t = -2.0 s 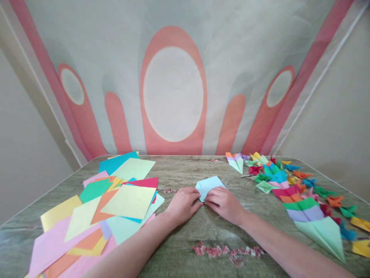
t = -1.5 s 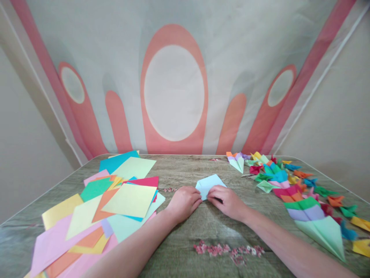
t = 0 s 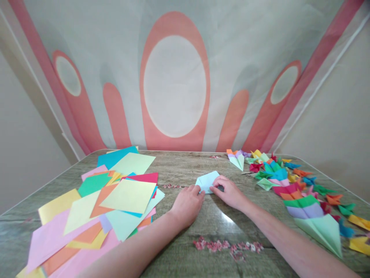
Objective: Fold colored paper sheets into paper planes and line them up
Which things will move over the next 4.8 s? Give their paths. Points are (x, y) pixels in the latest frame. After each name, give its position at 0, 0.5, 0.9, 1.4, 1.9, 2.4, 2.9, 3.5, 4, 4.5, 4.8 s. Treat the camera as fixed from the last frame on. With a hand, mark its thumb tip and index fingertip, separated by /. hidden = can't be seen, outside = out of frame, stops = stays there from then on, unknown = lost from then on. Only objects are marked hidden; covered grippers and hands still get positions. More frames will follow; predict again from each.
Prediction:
left hand: (204, 199)/(205, 196) (204, 201)/(205, 196) (204, 201)/(205, 196) (215, 215)/(211, 200) (215, 215)/(211, 199) (215, 216)/(210, 201) (215, 216)/(211, 200) (214, 217)/(210, 202) (213, 216)/(211, 201) stops

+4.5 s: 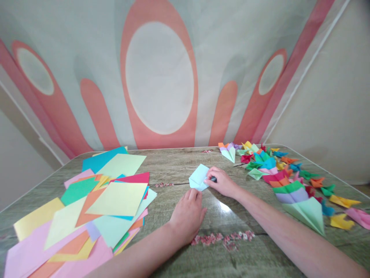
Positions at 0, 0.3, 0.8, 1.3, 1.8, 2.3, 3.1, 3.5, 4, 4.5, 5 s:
left hand: (205, 210)/(204, 197) (205, 209)/(204, 197) (206, 210)/(203, 194) (206, 209)/(203, 194) (207, 210)/(204, 195) (207, 210)/(204, 194) (207, 210)/(204, 194) (202, 204)/(205, 195) (191, 202)/(202, 194) (195, 203)/(202, 194) (194, 203)/(202, 195)
right hand: (206, 181)/(209, 182) (206, 182)/(209, 182) (207, 181)/(209, 182) (207, 181)/(208, 181) (206, 193)/(203, 195) (211, 191)/(212, 193) (220, 184)/(214, 186) (212, 192)/(205, 189) (212, 193)/(205, 189) (210, 196)/(204, 191) (226, 183)/(224, 185)

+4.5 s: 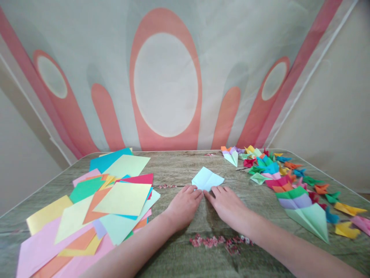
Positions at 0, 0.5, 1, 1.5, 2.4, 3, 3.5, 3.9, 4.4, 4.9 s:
light blue folded paper: (206, 179) (207, 179) (200, 179) (201, 178) (194, 179) stops
left hand: (198, 205)/(205, 196) (197, 205)/(205, 197) (201, 204)/(206, 197) (191, 193)/(195, 191) (196, 200)/(196, 199) (195, 199)/(197, 199) (195, 197)/(198, 198) (195, 197)/(198, 197) (195, 192)/(199, 189) (195, 189)/(199, 185)
right hand: (213, 199)/(207, 194) (229, 187)/(226, 188) (213, 196)/(207, 193) (204, 196)/(204, 193) (206, 194)/(201, 193) (206, 193)/(202, 194) (206, 197)/(203, 197) (202, 199)/(202, 197) (204, 195)/(204, 198) (205, 193)/(205, 196)

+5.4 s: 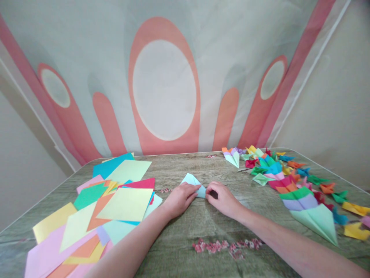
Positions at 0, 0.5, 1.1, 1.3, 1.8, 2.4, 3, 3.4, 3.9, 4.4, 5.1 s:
left hand: (197, 195)/(203, 188) (199, 198)/(203, 194) (217, 223)/(205, 197) (213, 220)/(203, 196) (213, 219)/(203, 195) unknown
right hand: (209, 195)/(208, 196) (208, 194)/(205, 197) (209, 197)/(205, 200) (210, 198)/(204, 200) (213, 200)/(202, 198) (217, 202)/(203, 198) (222, 204)/(203, 198) (223, 200)/(204, 195) (223, 198)/(207, 180) (223, 198)/(206, 182) (220, 202)/(203, 198)

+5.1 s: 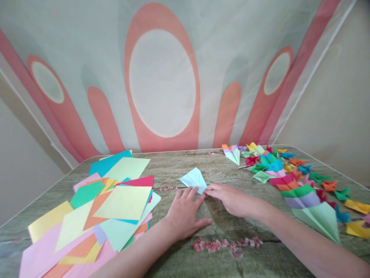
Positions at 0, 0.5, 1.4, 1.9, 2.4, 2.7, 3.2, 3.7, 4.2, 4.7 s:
left hand: (212, 220)/(207, 194) (210, 218)/(206, 196) (212, 217)/(205, 195) (196, 203)/(191, 187) (188, 193)/(182, 176) (206, 208)/(206, 194) (206, 209)/(205, 191) (208, 211)/(205, 191) (210, 217)/(205, 192) (207, 213)/(205, 193)
right hand: (220, 201)/(203, 196) (223, 203)/(203, 197) (222, 205)/(203, 200) (223, 204)/(203, 199) (221, 203)/(203, 199) (219, 204)/(202, 199) (220, 204)/(203, 199) (222, 201)/(202, 196) (218, 191)/(202, 186) (213, 180)/(198, 174)

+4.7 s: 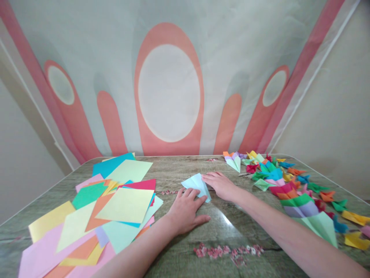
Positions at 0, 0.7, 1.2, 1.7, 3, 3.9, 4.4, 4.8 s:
left hand: (210, 218)/(208, 198) (206, 207)/(203, 201) (201, 204)/(200, 205) (200, 203)/(200, 204) (195, 197)/(196, 192) (200, 199)/(204, 198) (197, 192)/(199, 187) (195, 190)/(196, 184)
right hand: (215, 186)/(201, 179) (210, 201)/(205, 195) (208, 202)/(208, 200) (208, 202)/(208, 200) (212, 202)/(205, 200) (211, 197)/(206, 195) (208, 190)/(208, 194) (208, 188)/(210, 192)

